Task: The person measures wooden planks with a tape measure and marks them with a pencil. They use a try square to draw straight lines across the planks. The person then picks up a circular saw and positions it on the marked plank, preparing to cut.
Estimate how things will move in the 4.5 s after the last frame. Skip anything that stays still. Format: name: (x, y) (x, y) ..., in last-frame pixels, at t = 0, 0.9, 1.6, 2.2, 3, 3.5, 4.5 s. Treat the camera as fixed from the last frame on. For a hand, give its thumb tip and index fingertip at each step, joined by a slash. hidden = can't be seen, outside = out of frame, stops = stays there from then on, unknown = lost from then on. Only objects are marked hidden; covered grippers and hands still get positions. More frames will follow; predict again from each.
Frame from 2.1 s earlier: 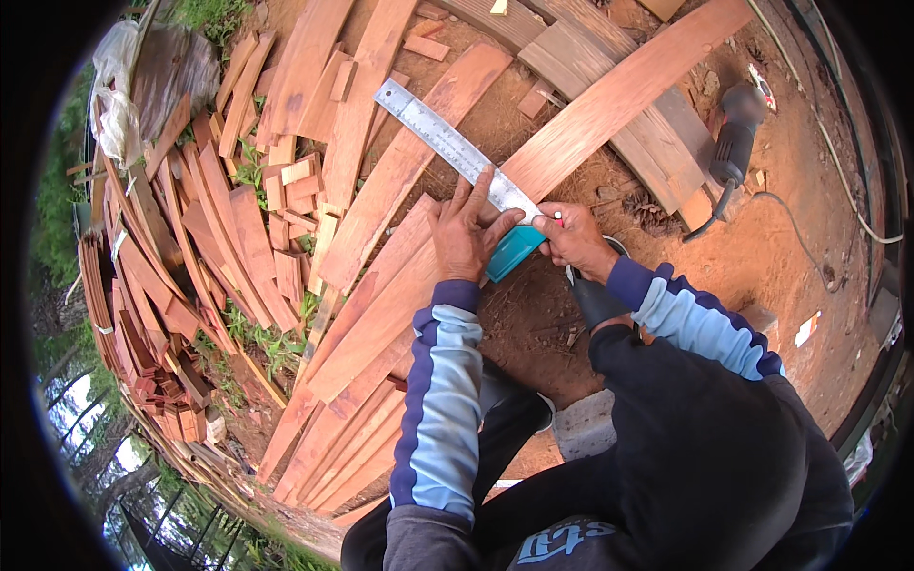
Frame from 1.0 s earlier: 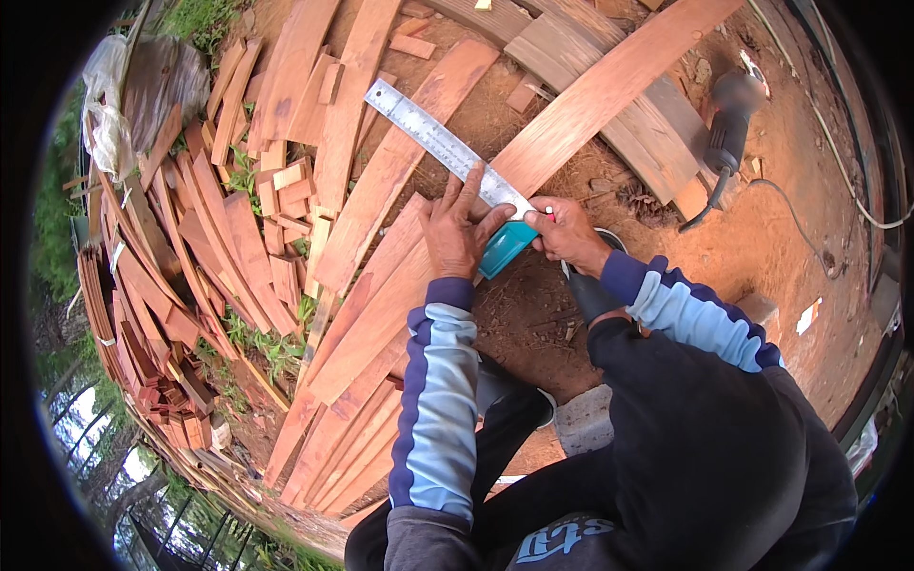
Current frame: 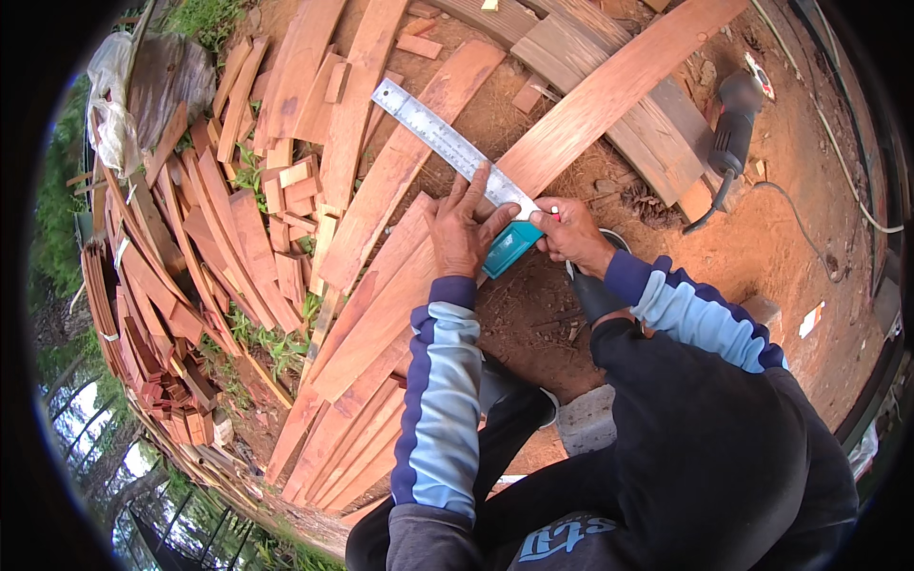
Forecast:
pink pencil: (556, 213) (557, 212) (537, 148) (525, 148) (540, 166) (550, 179) (518, 143)
long reddish wooden plank: (508, 174) (509, 176) (430, 264) stops
right hand: (528, 215)/(520, 215) (534, 211)/(527, 217) (532, 132)/(527, 146) (521, 144)/(521, 145) (540, 164)/(541, 165) (548, 178)/(548, 175) (513, 142)/(516, 140)

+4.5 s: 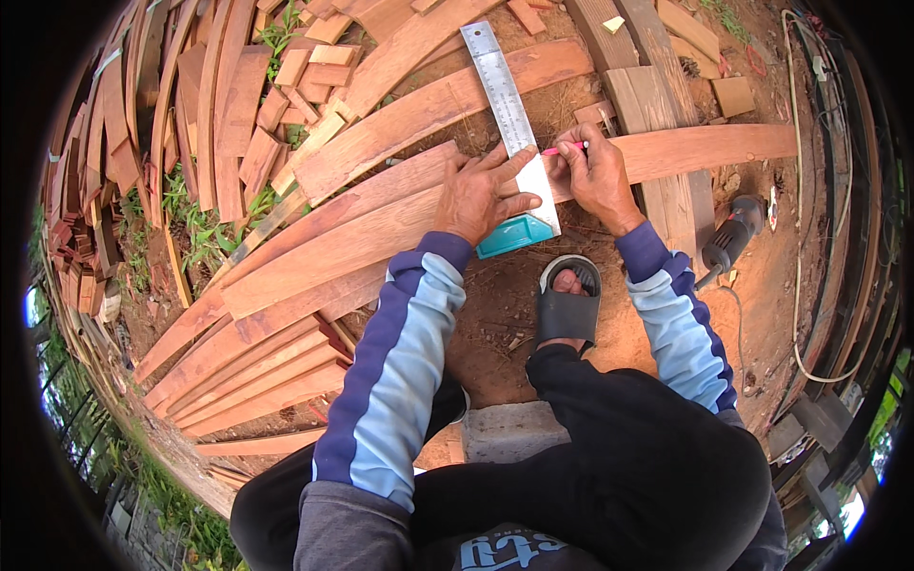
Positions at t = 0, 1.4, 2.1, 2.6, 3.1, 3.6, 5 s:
steel try square with teal handle: (514, 127) (514, 128) (514, 127) (513, 128) (513, 128) (510, 126) (681, 159)
pink pencil: (564, 148) (571, 189) (565, 144) (563, 155) (570, 189) (583, 228) hidden
long reddish wooden plank: (428, 214) (428, 214) (428, 214) (428, 214) (428, 214) (428, 214) (513, 187)
left hand: (537, 206)/(530, 152) (538, 207)/(531, 153) (537, 206)/(531, 152) (537, 207)/(531, 151) (534, 205)/(527, 152) (533, 204)/(524, 151) (521, 211)/(506, 150)
right hand: (561, 145)/(563, 145) (567, 186)/(569, 184) (559, 137)/(560, 140) (560, 151)/(563, 149) (567, 187)/(570, 183) (581, 223)/(572, 222) (658, 250)/(651, 240)

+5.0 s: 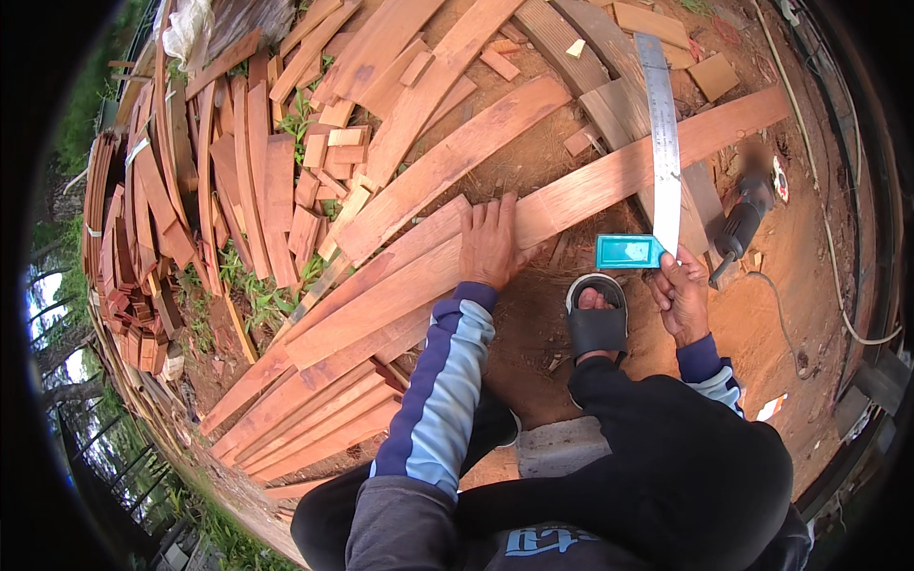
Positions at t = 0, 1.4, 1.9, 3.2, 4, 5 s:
steel try square with teal handle: (667, 160) (618, 170) (623, 167) (656, 161) (639, 158) (620, 165)
long reddish wooden plank: (521, 224) (465, 259) (471, 257) (467, 256) (454, 262) (457, 260)
left hand: (536, 244)/(510, 193) (533, 248)/(509, 199) (555, 243)/(516, 199) (533, 245)/(513, 195) (545, 237)/(519, 193) (542, 241)/(518, 194)
right hand: (664, 253)/(658, 245) (632, 267)/(624, 260) (636, 263)/(631, 259) (663, 252)/(655, 239) (662, 245)/(651, 235) (643, 252)/(636, 247)

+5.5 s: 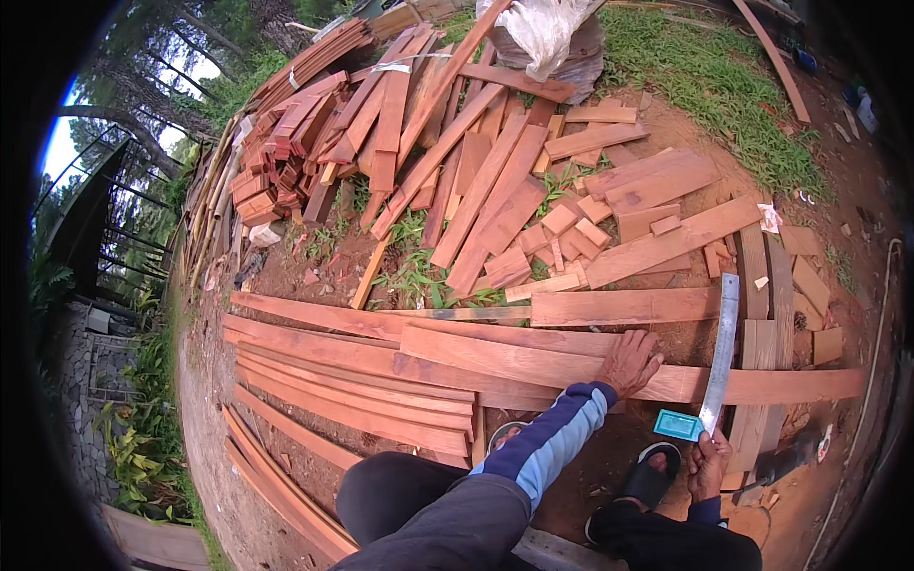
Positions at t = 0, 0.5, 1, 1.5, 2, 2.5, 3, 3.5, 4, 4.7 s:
steel try square with teal handle: (720, 364) (640, 271) (615, 241) stops
shorter reddish-brown wooden plank: (517, 81) (517, 81) (517, 81) (517, 81) (521, 80) (538, 138) (541, 226) (504, 93) (687, 315) (752, 402)
left hand: (657, 359)/(651, 336) (523, 231)/(504, 211) (518, 222)/(487, 198) (523, 223)/(503, 199) (522, 223)/(503, 199) (517, 223)/(500, 199) (536, 213)/(531, 214) (509, 288)/(465, 233) (512, 328)/(503, 264) (641, 402)/(677, 356)
right hand: (702, 431)/(700, 423) (684, 324)/(678, 324) (664, 248)/(671, 253) (576, 96)/(586, 109) (563, 103)/(568, 105) (603, 248)/(605, 246) (594, 378)/(600, 374) (661, 344)/(669, 310) unknown

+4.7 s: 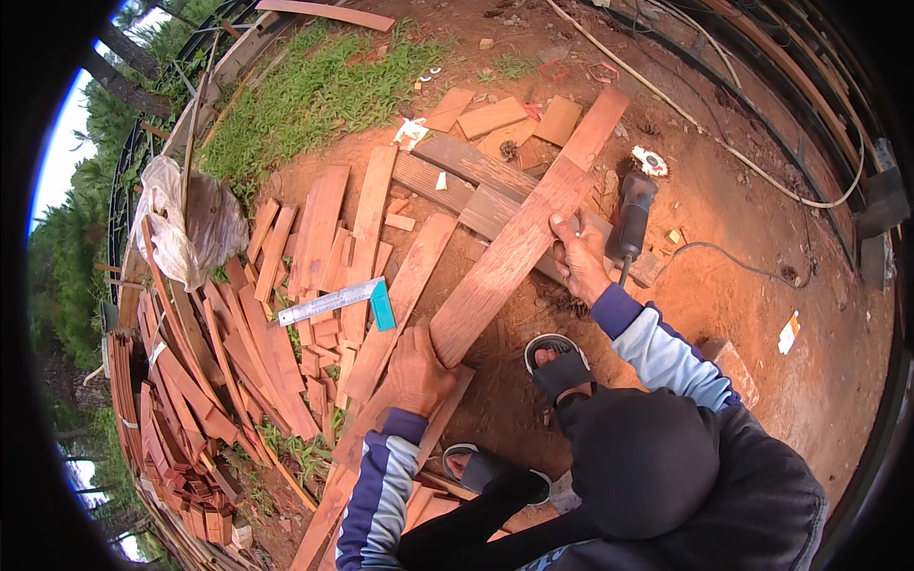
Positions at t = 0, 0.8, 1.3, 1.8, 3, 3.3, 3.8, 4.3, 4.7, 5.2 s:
pink pencil: hidden hidden hidden hidden (507, 366) hidden hidden hidden hidden (686, 421)
long reddish wooden plank: (383, 403) (383, 403) (383, 403) (467, 318) (466, 382) (499, 376) (503, 381) (501, 391) (469, 348) (469, 348)
shorter reddish-brown wooden plank: (510, 261) (563, 249) (551, 245) (491, 227) (435, 317) (439, 290) (465, 273) (458, 283) (463, 266) (463, 266)
left hand: (453, 363)/(425, 318) (505, 371)/(474, 341) (502, 371)/(469, 343) (448, 354)/(416, 329) (413, 427)/(380, 403) (405, 421)/(372, 395) (420, 393)/(390, 369) (404, 393)/(380, 366) (419, 485)/(419, 485) (476, 499)/(477, 500)
right hand: (552, 216)/(559, 208) (610, 183)/(609, 197) (583, 210)/(580, 218) (545, 260)/(543, 273) (483, 349)/(488, 362) (483, 402)/(485, 410) (490, 413)/(496, 421) (517, 365)/(522, 376) (596, 335)/(587, 330) (671, 413)/(666, 407)

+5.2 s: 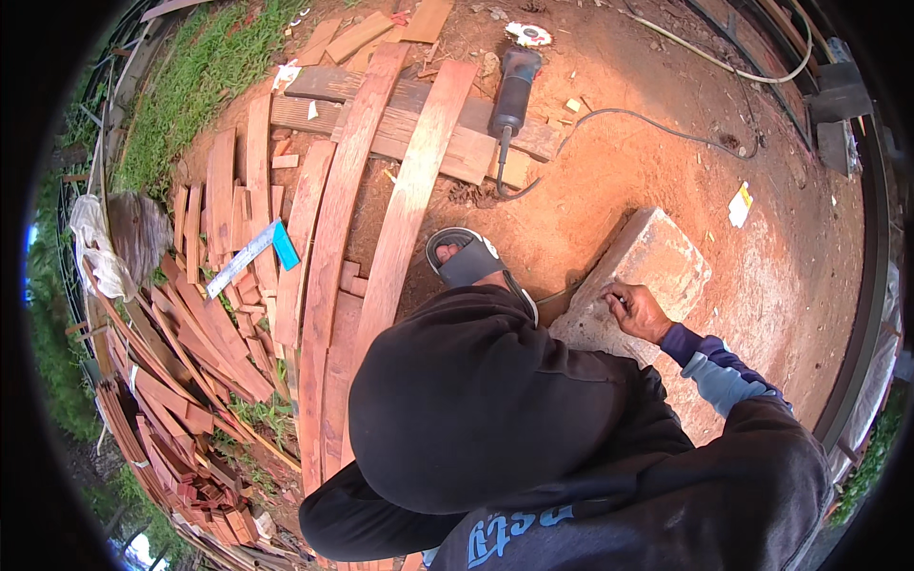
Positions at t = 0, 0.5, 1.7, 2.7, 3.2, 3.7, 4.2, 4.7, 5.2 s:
pink pencil: (617, 301) (610, 251) hidden (353, 250) hidden hidden hidden hidden hidden
black tape measure with yellow blade: hidden hidden (436, 487) (334, 285) (309, 343) (319, 339) (331, 338) (327, 348) (335, 346)
left hand: (429, 425)/(430, 426) (443, 429)/(445, 429) (427, 486)/(423, 487) (350, 286)/(344, 277) (318, 328)/(327, 328) (325, 323)/(334, 327) (327, 322)/(334, 322) (319, 336)/(323, 337) (324, 338)/(327, 341)
right hand: (597, 295)/(590, 289) (605, 246)/(598, 239) (507, 145)/(511, 146) (337, 274)/(342, 263) (402, 42)/(411, 45) (401, 46)/(409, 42) (409, 42)/(417, 41) (423, 30)/(429, 29) (426, 27)/(433, 26)

